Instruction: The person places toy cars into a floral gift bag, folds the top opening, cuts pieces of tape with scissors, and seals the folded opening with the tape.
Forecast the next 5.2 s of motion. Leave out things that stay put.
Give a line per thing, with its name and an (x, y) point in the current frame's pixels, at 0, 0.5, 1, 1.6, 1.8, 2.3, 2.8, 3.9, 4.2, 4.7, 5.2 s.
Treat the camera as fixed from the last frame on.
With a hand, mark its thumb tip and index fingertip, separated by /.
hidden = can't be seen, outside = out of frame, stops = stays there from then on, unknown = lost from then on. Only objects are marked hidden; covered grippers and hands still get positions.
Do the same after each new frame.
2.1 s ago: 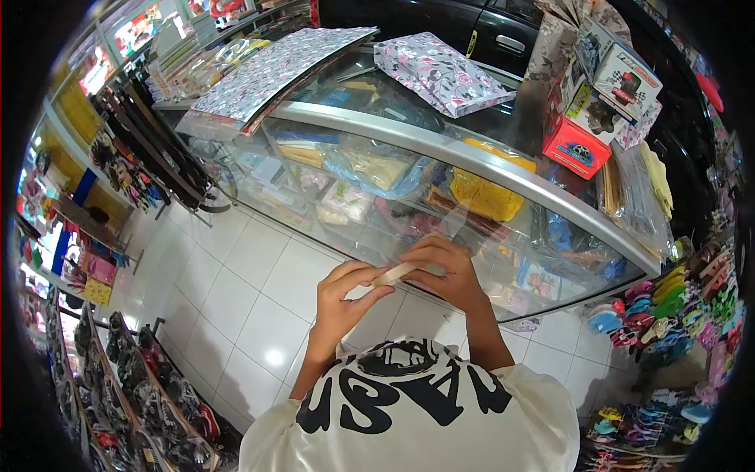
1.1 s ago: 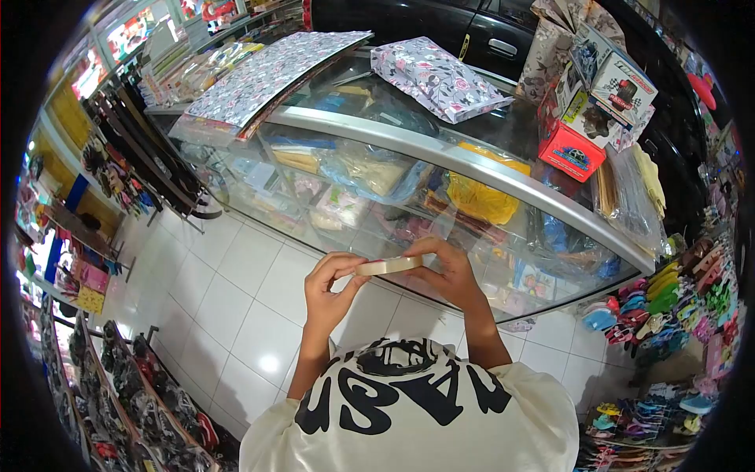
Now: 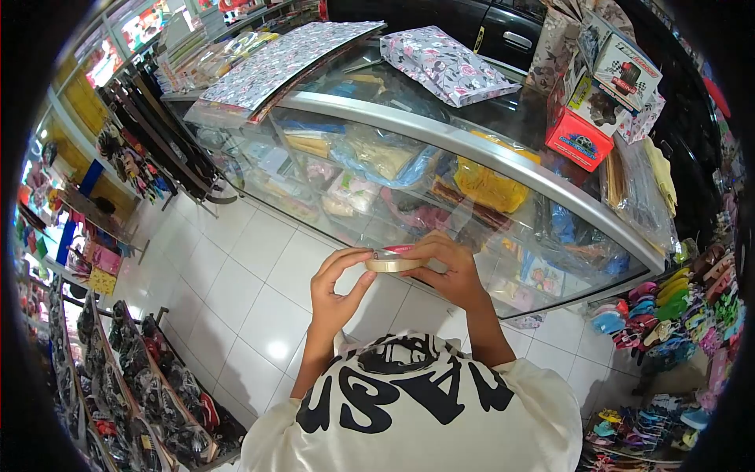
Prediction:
roll of clear tape: (395, 261) (396, 263) (396, 257) (370, 259) (373, 257) (384, 258) (373, 233) (382, 259) (380, 251) (370, 244) (354, 223)
left hand: (374, 273)/(370, 255) (382, 279)/(378, 261) (380, 273)/(384, 256) (371, 267)/(368, 238) (366, 272)/(371, 242) (369, 275)/(381, 246) (355, 239)/(337, 215) (393, 296)/(390, 227) (392, 281)/(382, 217) (387, 264)/(376, 209) (370, 243)/(364, 192)
right hand: (404, 277)/(406, 257) (414, 273)/(416, 258) (412, 263)/(411, 247) (394, 257)/(388, 240) (399, 254)/(392, 241) (408, 254)/(400, 238) (395, 261)/(401, 246) (383, 299)/(391, 228) (385, 286)/(381, 252) (390, 259)/(387, 233) (376, 239)/(374, 201)

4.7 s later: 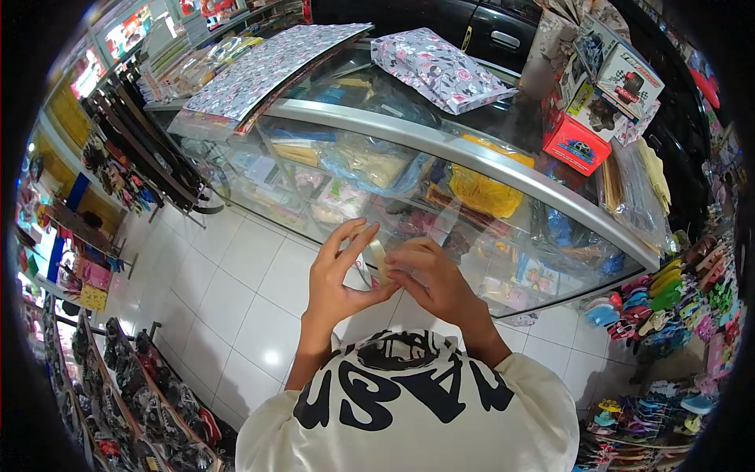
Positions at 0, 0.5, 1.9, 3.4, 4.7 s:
roll of clear tape: (374, 264) (356, 243) (381, 254) (385, 254) (339, 225)
left hand: (391, 282)/(378, 228) (372, 261)/(365, 209) (396, 267)/(377, 218) (405, 271)/(391, 220) (351, 246)/(346, 193)
right hand: (395, 279)/(393, 255) (379, 258)/(376, 220) (401, 263)/(404, 222) (409, 268)/(432, 220) (354, 243)/(362, 214)

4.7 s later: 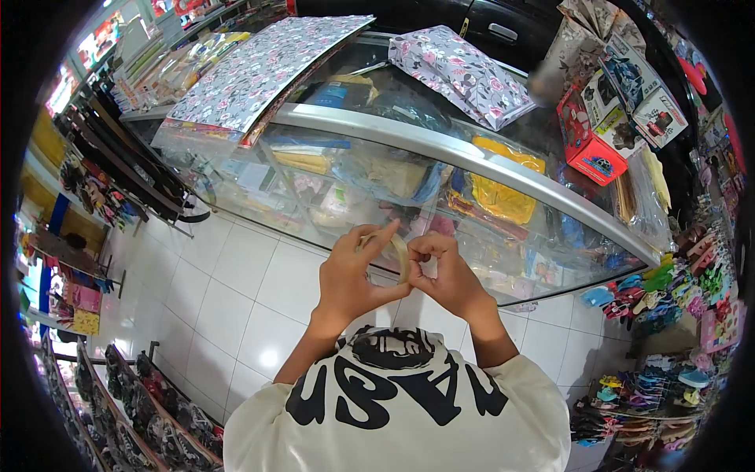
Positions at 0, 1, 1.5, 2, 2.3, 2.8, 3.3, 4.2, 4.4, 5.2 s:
roll of clear tape: (390, 257) (454, 285) (456, 297) (459, 300) (455, 300) (448, 282) (452, 296) (457, 279) (458, 275) (338, 95)
left hand: (403, 278)/(399, 224) (470, 303)/(449, 252) (472, 317)/(453, 265) (475, 309)/(459, 272) (464, 308)/(453, 275) (446, 290)/(445, 274) (438, 293)/(441, 277) (459, 306)/(462, 292) (468, 308)/(468, 253) (341, 90)/(309, 21)
right hand: (406, 275)/(416, 246) (476, 291)/(475, 281) (472, 291)/(470, 284) (470, 277)/(471, 270) (463, 314)/(455, 252) (438, 314)/(449, 242) (446, 328)/(455, 253) (443, 302)/(441, 251) (445, 281)/(439, 236) (371, 52)/(368, 42)

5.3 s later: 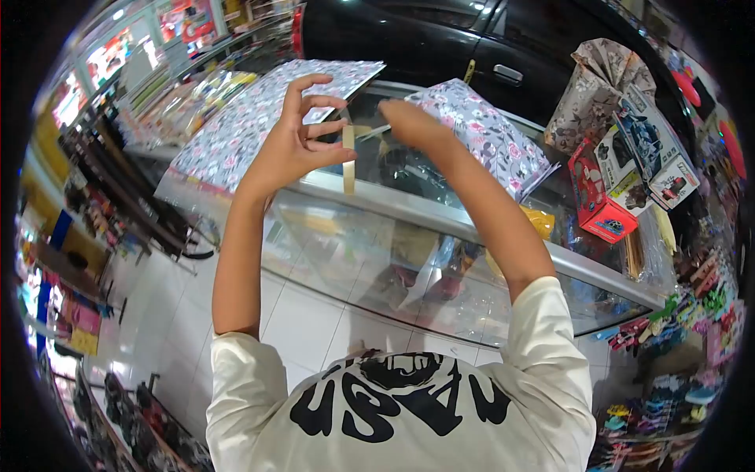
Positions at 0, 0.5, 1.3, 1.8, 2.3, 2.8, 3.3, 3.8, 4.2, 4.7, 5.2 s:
roll of clear tape: (349, 159) (295, 129) (316, 142) (313, 144) (314, 143) (309, 147) (317, 148) (315, 149) (322, 148) (329, 143) (309, 133)
green and black scissors: (383, 130) (391, 141) (366, 143) (393, 104) (426, 178) (413, 181) (414, 181) (376, 107) (369, 101) (370, 111) (397, 115)
left hand: (354, 156)/(328, 81) (297, 124)/(288, 64) (320, 139)/(313, 79) (316, 137)/(309, 81) (319, 138)/(318, 86) (315, 143)/(310, 82) (319, 149)/(317, 82) (318, 141)/(315, 80) (318, 118)/(312, 76) (321, 145)/(314, 64) (318, 140)/(311, 59)
right hand: (389, 124)/(383, 113) (394, 139)/(383, 134) (362, 147)/(373, 131) (394, 77)/(394, 63) (448, 192)/(454, 182) (427, 204)/(440, 191) (430, 193)/(442, 187) (342, 143)/(364, 117) (329, 130)/(348, 102) (342, 139)/(357, 115) (372, 145)/(394, 125)

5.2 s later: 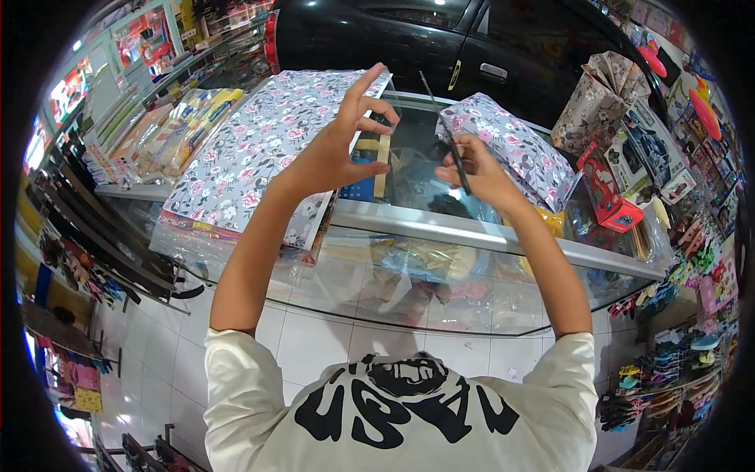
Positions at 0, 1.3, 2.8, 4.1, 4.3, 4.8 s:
roll of clear tape: (382, 165) (397, 168) (396, 160) stops
green and black scissors: (447, 136) (455, 135) (456, 124) (449, 154) stops
left hand: (391, 173)/(378, 73) (393, 143)/(393, 59) (397, 130)/(412, 48) (385, 127)/(381, 51) (386, 132)/(380, 54) (392, 143)/(379, 70)
right hand: (435, 173)/(448, 148) (480, 165)/(479, 129) (484, 149)/(474, 143) (391, 152)/(398, 148) (382, 161)/(387, 165) (387, 182)/(395, 180)

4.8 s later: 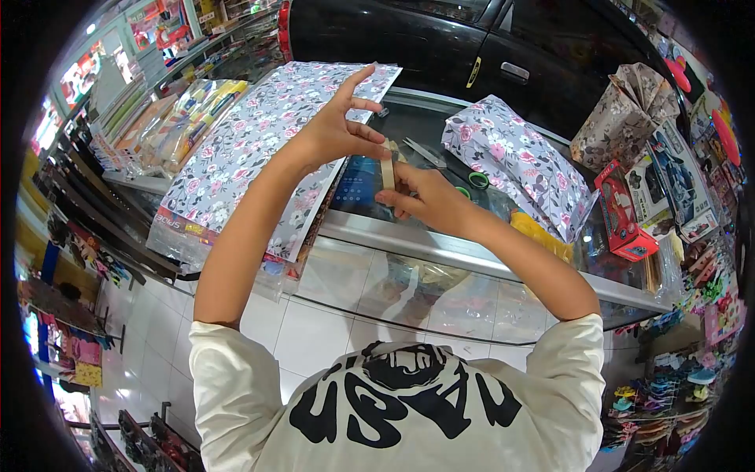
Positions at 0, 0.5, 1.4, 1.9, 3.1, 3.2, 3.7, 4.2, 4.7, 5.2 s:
roll of clear tape: (390, 169) (376, 142) (327, 129) stops
left hand: (386, 154)/(377, 70) (311, 103)/(264, 43) (360, 232)/(308, 142) (551, 248)/(550, 185) (513, 229)/(530, 183) (517, 234)/(535, 191) (526, 228)/(530, 178) (522, 225)/(526, 177) (528, 224)/(532, 190) (515, 221)/(517, 208)
right hand: (377, 199)/(389, 194) (364, 170)/(376, 160) (384, 202)/(383, 188) (582, 234)/(583, 212) (551, 233)/(556, 198) (547, 233)/(554, 200) (547, 230)/(562, 197) (550, 223)/(565, 190) (554, 209)/(557, 197) (550, 218)/(557, 205)

